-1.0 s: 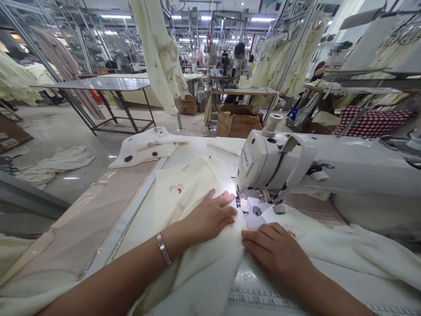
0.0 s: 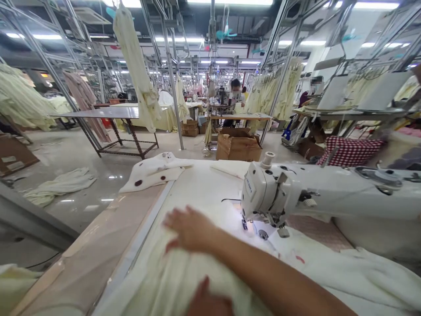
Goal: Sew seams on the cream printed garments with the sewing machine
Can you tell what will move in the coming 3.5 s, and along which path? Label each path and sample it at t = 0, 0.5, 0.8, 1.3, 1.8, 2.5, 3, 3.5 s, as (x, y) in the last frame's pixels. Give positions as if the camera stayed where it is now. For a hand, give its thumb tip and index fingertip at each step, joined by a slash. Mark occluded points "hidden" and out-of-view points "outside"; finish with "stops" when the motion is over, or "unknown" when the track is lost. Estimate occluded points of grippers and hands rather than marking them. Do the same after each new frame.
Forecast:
cream printed garment: (181, 276) (167, 248) (162, 252) (167, 247) (169, 257) (167, 251) (169, 243) (165, 253)
left hand: (226, 293)/(240, 285) (210, 267)/(211, 260) (225, 246)/(227, 250) (237, 242)/(236, 247) (253, 281)/(249, 266) (247, 274)/(252, 254) (245, 256)/(249, 240) (228, 277)/(229, 247)
right hand: (165, 246)/(163, 224) (267, 269)/(254, 267) (248, 292)/(242, 251) (249, 277)/(242, 251) (268, 252)/(259, 244) (259, 232)/(259, 234) (259, 230)/(258, 224) unknown

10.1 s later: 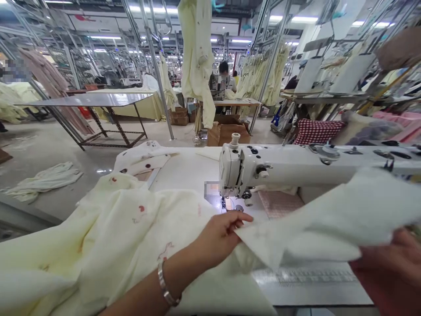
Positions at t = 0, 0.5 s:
small cream printed fabric piece: (329, 224) (285, 252)
left hand: (244, 229)/(251, 218) (233, 263)/(262, 249)
right hand: (359, 242)/(368, 230) (359, 260)/(341, 246)

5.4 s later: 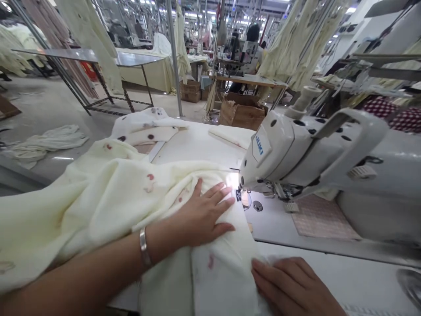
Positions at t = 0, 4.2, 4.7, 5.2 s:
cream printed garment: (122, 206) (101, 224) (117, 211) (124, 224)
small cream printed fabric piece: (222, 263) (221, 274) (224, 267) (195, 249)
left hand: (235, 227)/(237, 202) (246, 242)/(241, 211) (248, 233)/(245, 205) outside/(280, 274)

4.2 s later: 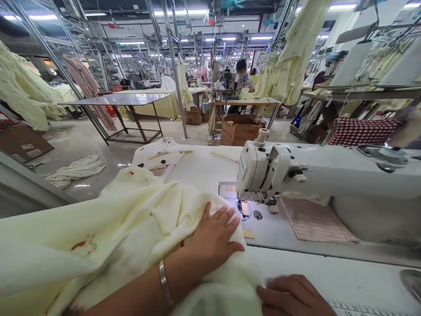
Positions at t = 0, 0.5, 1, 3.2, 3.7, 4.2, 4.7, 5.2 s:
cream printed garment: (132, 233) (143, 222) (149, 231) (135, 231) (109, 250) (97, 256) (78, 267) (115, 246)
small cream printed fabric piece: (227, 276) (230, 270) (204, 252) hidden hidden hidden hidden hidden
left hand: (246, 246)/(241, 219) (248, 238)/(244, 214) outside/(276, 271) (241, 262)/(239, 256) (231, 279)/(239, 282) (237, 298)/(242, 306) (222, 295)/(223, 305) (228, 208)/(230, 209)

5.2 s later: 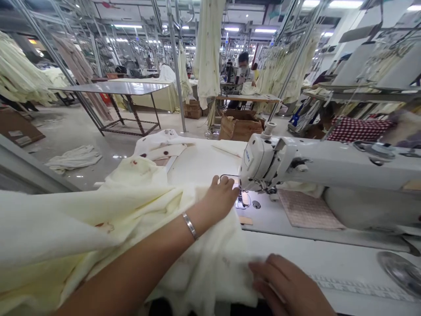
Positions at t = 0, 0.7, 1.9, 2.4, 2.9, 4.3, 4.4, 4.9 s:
cream printed garment: (125, 228) (136, 227) (149, 215) (151, 215) (153, 212) (160, 205) stops
left hand: (230, 197)/(232, 198) (238, 234)/(240, 223) (244, 223)/(246, 206) (243, 218)/(245, 203) (248, 234)/(246, 223) (242, 204)/(240, 206) stops

